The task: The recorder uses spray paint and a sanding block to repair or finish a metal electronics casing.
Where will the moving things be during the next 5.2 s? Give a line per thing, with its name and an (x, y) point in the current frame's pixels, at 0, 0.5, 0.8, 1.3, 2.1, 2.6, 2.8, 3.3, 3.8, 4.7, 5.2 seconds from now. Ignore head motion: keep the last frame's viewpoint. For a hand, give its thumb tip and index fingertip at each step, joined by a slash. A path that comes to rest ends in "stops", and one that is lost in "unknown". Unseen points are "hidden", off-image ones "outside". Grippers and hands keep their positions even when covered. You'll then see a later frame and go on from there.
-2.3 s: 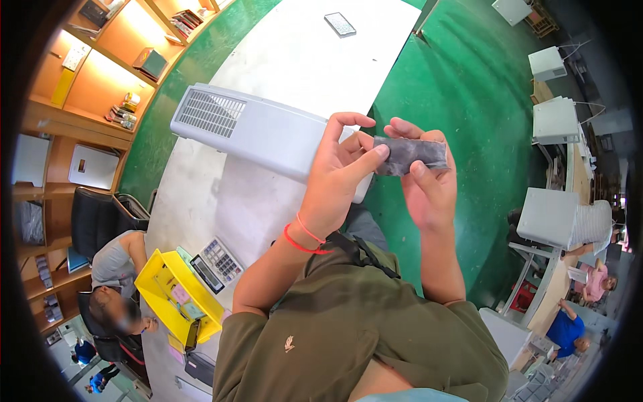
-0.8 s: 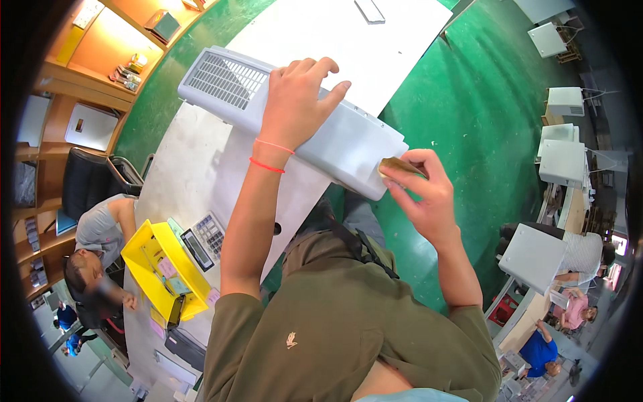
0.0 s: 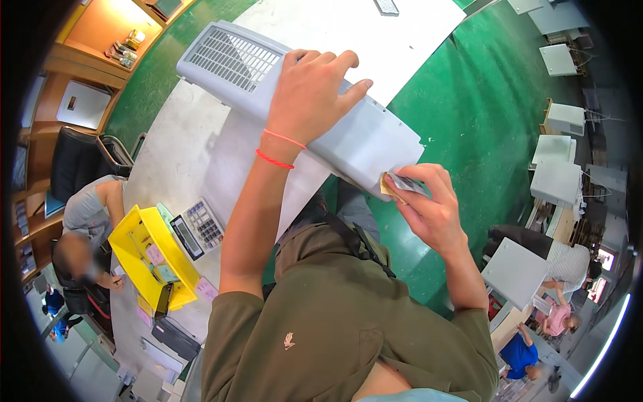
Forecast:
folded sandpaper piece: (402, 186) (404, 188) (403, 190) (400, 184) (404, 187) (397, 184) (392, 180) (394, 182) (399, 185) (392, 177) (398, 178)
left hand: (365, 84)/(351, 69) (368, 85)/(350, 73) (369, 86)/(348, 75) (370, 85)/(350, 71) (368, 85)/(349, 71) (368, 85)/(348, 72) (368, 85)/(347, 72) (367, 85)/(347, 72) (368, 85)/(348, 71) (369, 85)/(347, 83) (368, 86)/(345, 83)
right hand: (397, 203)/(390, 185) (399, 204)/(390, 189) (399, 198)/(388, 186) (402, 191)/(391, 182) (399, 189)/(390, 178) (401, 192)/(388, 179) (399, 191)/(384, 177) (396, 194)/(383, 182) (399, 192)/(393, 184) (394, 187)/(387, 178) (396, 187)/(386, 177)

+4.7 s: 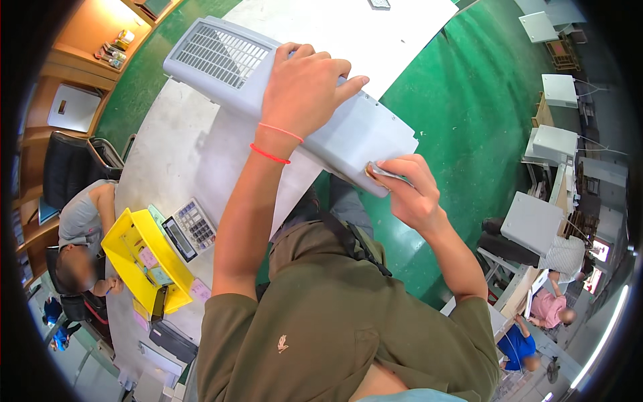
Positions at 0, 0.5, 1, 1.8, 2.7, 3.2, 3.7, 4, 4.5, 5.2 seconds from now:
folded sandpaper piece: (386, 174) (391, 175) (393, 180) (384, 186) (383, 181) (394, 184) (397, 188) (392, 184) (381, 183) (383, 176)
right hand: (388, 184)/(380, 175) (390, 184)/(380, 174) (391, 187)/(381, 178) (383, 193)/(378, 187) (386, 192)/(379, 188) (391, 189)/(386, 185) (392, 192)/(384, 186) (392, 191)/(383, 183) (380, 190)/(376, 181) (386, 187)/(377, 178)

